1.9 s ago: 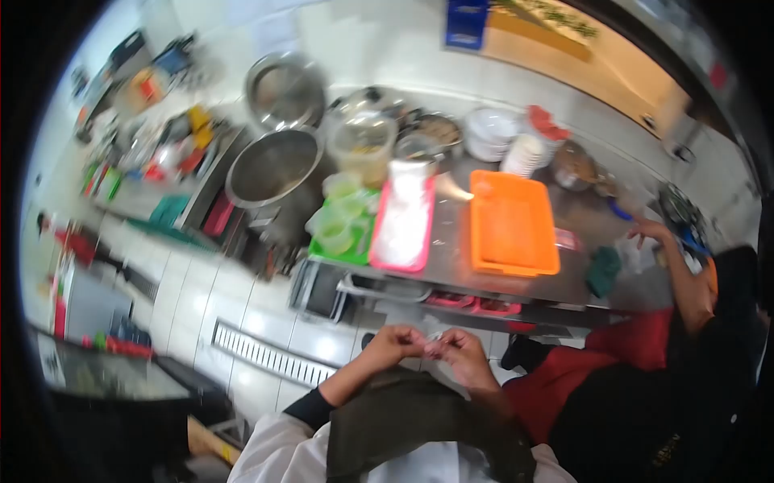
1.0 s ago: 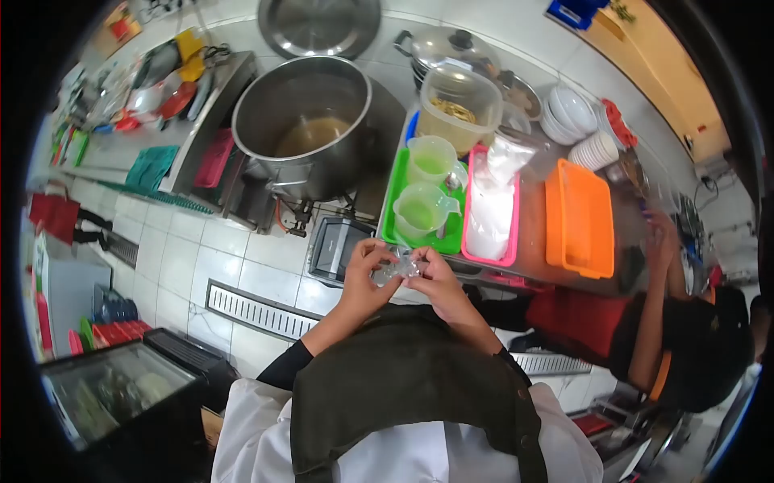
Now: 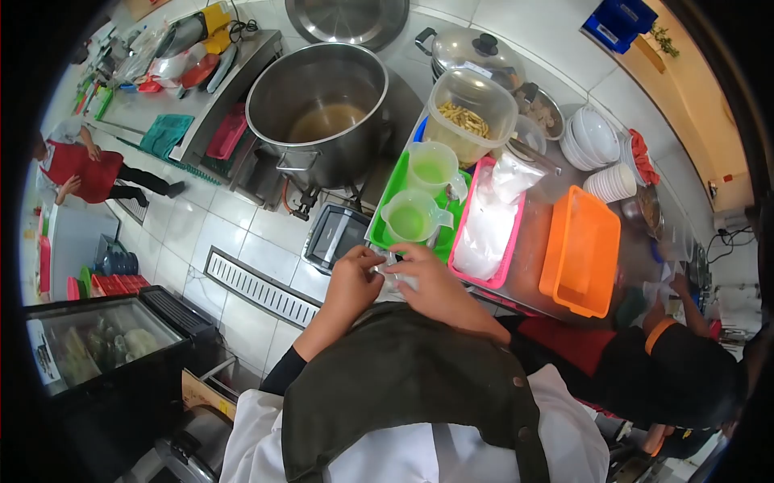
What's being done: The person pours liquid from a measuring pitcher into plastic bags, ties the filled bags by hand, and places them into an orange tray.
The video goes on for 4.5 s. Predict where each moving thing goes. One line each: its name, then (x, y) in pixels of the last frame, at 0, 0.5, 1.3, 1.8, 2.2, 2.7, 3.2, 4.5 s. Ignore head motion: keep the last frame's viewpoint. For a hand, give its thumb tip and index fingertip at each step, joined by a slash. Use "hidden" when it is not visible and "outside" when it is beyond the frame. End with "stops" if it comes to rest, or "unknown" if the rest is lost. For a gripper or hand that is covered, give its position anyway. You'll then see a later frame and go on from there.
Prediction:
translucent measuring pitcher: (410, 219) (410, 217) (466, 240) (472, 238) (474, 242) (476, 243) (477, 244) (475, 237)
small clear plastic bag: (392, 273) (358, 264) (422, 226) (434, 231) (440, 234) (440, 239) (439, 239) (426, 229)
left hand: (376, 275)/(383, 261) (340, 258)/(343, 244) (418, 232)/(420, 209) (433, 241)/(439, 218) (436, 245)/(443, 221) (437, 250)/(444, 228) (434, 252)/(443, 227) (419, 239)/(427, 215)
right hand: (408, 282)/(396, 267) (425, 239)/(427, 226) (486, 269)/(494, 252) (493, 265)/(497, 241) (494, 265)/(499, 243) (496, 267)/(502, 246) (497, 269)/(503, 245) (494, 261)/(500, 246)

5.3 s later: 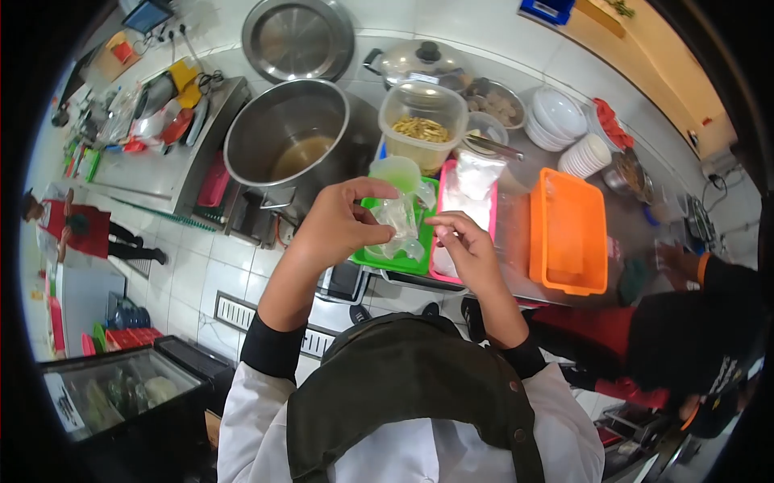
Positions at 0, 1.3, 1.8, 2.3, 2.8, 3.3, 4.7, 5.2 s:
translucent measuring pitcher: hidden (384, 233) (384, 233) (384, 233) (373, 229) (454, 171) (540, 270) (538, 270)
small clear plastic bag: (398, 227) (480, 257) (481, 262) (492, 269) (487, 273) (483, 271) (491, 264) (490, 263)
left hand: (388, 234)/(395, 197) (473, 244)/(474, 240) (473, 253)/(486, 245) (480, 270)/(492, 262) (471, 281)/(483, 273) (475, 268)/(487, 257) (486, 255)/(500, 246) (484, 255)/(498, 246)
right hand: (432, 234)/(430, 224) (502, 257)/(504, 251) (499, 270)/(494, 254) (467, 238)/(460, 213) (400, 247)/(401, 245) (491, 203)/(491, 189) (552, 293)/(563, 282) (550, 291)/(563, 278)

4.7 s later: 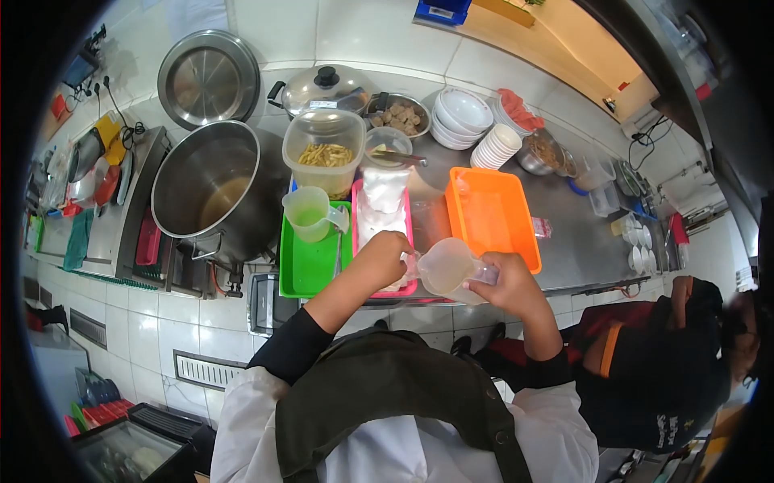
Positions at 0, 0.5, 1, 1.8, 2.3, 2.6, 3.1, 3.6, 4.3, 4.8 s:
translucent measuring pitcher: (449, 268) (447, 268) (446, 268) (306, 252) (312, 258) stops
small clear plastic bag: (406, 272) (405, 271) (402, 270) (399, 263) (400, 267) (405, 270) (418, 258) (438, 251) (452, 249) (437, 261)
left hand: (399, 265)/(412, 253) (397, 265)/(410, 253) (395, 262)/(408, 252) (400, 246)/(411, 241) (396, 252)/(409, 243) (403, 257)/(414, 250) (436, 236)/(441, 220) (440, 262)/(448, 240) (442, 252)/(440, 257) (437, 263)/(439, 262)
right hand: (468, 287)/(480, 274) (466, 285)/(478, 270) (470, 285)/(477, 275) (333, 295)/(334, 280) (399, 300)/(406, 273) (412, 272)/(420, 252) (428, 239)/(424, 234) (456, 240)/(451, 236) (472, 246)/(472, 234) (452, 269)/(448, 250)

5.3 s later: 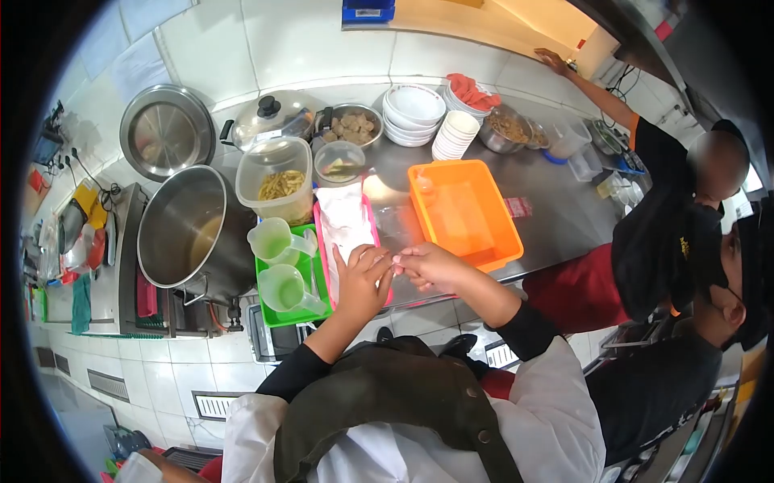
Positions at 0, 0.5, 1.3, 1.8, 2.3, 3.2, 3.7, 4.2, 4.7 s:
small clear plastic bag: (393, 268) (372, 281) (360, 285) (369, 288) (368, 292) (375, 286) (367, 262) (367, 264) (370, 283)
left hand: (391, 271)/(392, 262) (371, 269)/(371, 266) (347, 274)/(342, 269) (351, 270)/(350, 266) (361, 278)/(358, 254) (369, 274)/(370, 264) (362, 263)/(359, 269) (359, 261)/(357, 266) (370, 272)/(373, 269)
right hand: (395, 260)/(400, 272) (380, 266)/(385, 264) (371, 267)/(366, 261) (373, 272)/(377, 266) (364, 276)/(363, 269) (384, 263)/(379, 263) (378, 246)/(380, 246) (381, 244)/(382, 240) (383, 279)/(380, 267)

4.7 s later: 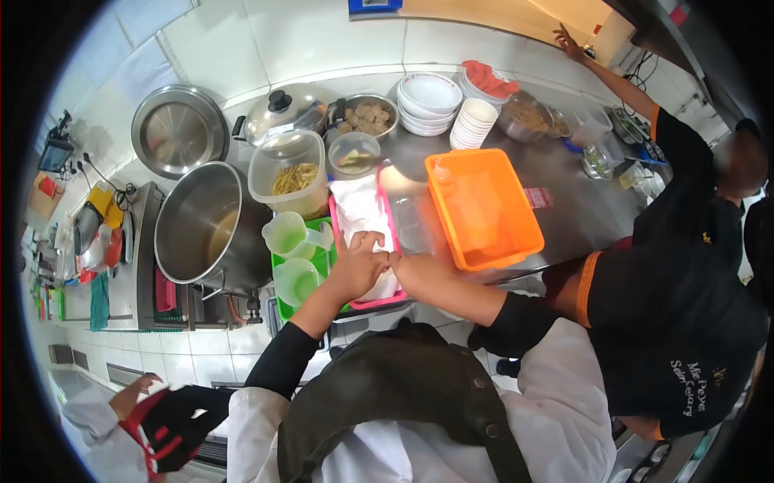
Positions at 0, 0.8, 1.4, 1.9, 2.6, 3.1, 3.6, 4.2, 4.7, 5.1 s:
small clear plastic bag: (385, 278) (391, 285) (376, 293) (456, 274) (388, 274) (385, 280) (388, 284) (388, 286) (382, 281) (376, 282)
left hand: (384, 267)/(387, 263) (384, 274)/(396, 257) (374, 255)/(382, 253) (414, 263)/(420, 265) (379, 262)/(378, 260) (379, 262)/(376, 261) (389, 261)/(382, 257) (386, 264)/(381, 262) (380, 261)/(374, 261) (373, 264)/(369, 264)
right hand: (398, 273)/(396, 262) (393, 258)/(395, 256) (377, 261)/(377, 265) (405, 249)/(392, 249) (377, 247)/(378, 246) (384, 253)/(386, 252) (391, 252)/(392, 251) (395, 263)/(394, 260) (389, 264)/(386, 253) (382, 267)/(382, 242)

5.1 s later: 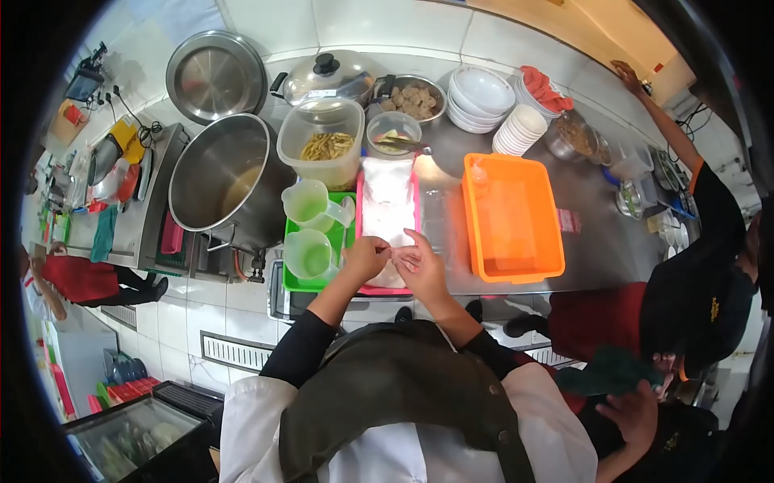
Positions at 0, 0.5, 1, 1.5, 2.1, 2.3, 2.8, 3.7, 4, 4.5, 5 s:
small clear plastic bag: (389, 272) (396, 267) (394, 267) (399, 269) (396, 269) (397, 269) (407, 268) (391, 271) (386, 271) (391, 273) (402, 277)
right hand: (400, 259)/(406, 233) (401, 251)/(409, 224) (399, 253)/(398, 250) (403, 252)/(404, 250) (403, 253)/(405, 251) (403, 254)/(406, 252) (408, 258)/(412, 251) (394, 256)/(397, 250) (392, 260)/(395, 251) (392, 263)/(395, 254) (397, 267)/(399, 263)

